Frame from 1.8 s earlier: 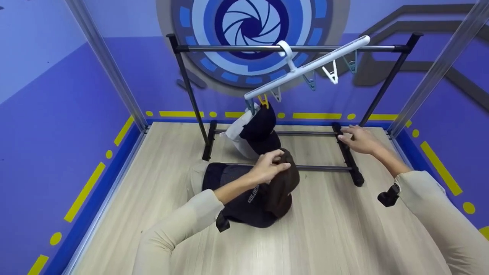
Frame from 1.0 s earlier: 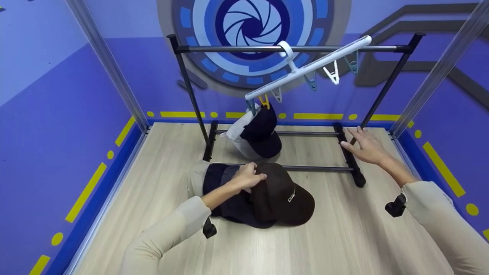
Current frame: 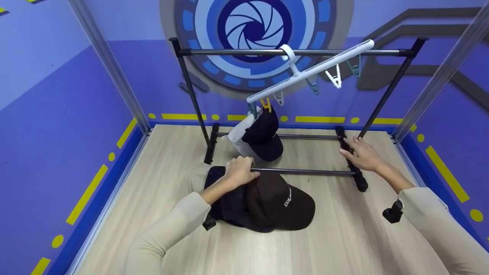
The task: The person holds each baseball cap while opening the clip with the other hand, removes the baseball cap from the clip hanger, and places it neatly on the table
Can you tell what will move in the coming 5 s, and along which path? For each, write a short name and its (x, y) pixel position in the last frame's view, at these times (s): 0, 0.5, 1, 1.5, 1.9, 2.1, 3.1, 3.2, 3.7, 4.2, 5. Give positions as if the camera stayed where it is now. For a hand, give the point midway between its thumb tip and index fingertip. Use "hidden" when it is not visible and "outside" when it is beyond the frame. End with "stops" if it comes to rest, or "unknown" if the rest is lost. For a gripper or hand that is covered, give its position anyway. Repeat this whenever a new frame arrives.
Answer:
brown baseball cap: (278, 202) (274, 192) stops
navy baseball cap with white logo: (264, 135) (264, 135) (270, 134) (270, 137) (271, 141) (270, 141) (271, 143) (272, 145) (273, 145) (272, 144) (284, 142)
left hand: (258, 173) (266, 131) (269, 122) (270, 126) (270, 127) (271, 127) (277, 130) (278, 131) (279, 130) (277, 128) (290, 123)
right hand: (344, 148) (329, 146) (304, 132) (285, 113) (274, 108) (271, 109) (273, 108) (273, 108) (281, 107) (309, 113) (348, 125)

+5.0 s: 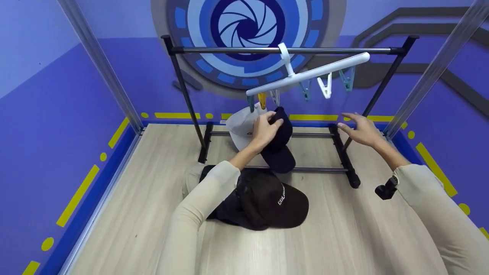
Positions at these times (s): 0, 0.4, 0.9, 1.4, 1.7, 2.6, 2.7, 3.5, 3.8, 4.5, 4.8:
navy baseball cap with white logo: (279, 141) (290, 153) (303, 183) (308, 197) (304, 200) (299, 205) stops
left hand: (284, 121) (298, 133) (312, 162) (308, 181) (299, 185) (281, 193) (279, 191) (246, 123) (250, 123) (252, 128) (252, 128)
right hand: (341, 123) (345, 128) (345, 135) (341, 138) (339, 140) (334, 143) (333, 143) (306, 139) (292, 133) (277, 118) (265, 109)

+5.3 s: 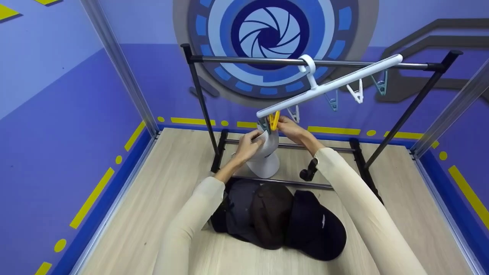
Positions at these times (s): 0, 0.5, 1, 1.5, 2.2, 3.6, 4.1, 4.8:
white baseball cap: (264, 153) (267, 154) (269, 154) (269, 155) (261, 155) (281, 151) (324, 171) (340, 215)
white clip hanger: (328, 88) (330, 87) (333, 89) (334, 92) (327, 115) stops
left hand: (268, 141) (270, 141) (272, 145) (272, 148) (265, 136) (286, 125) (329, 144) (346, 196)
right hand: (271, 126) (271, 126) (273, 124) (273, 122) (296, 129) (360, 159) (378, 163) (388, 172)

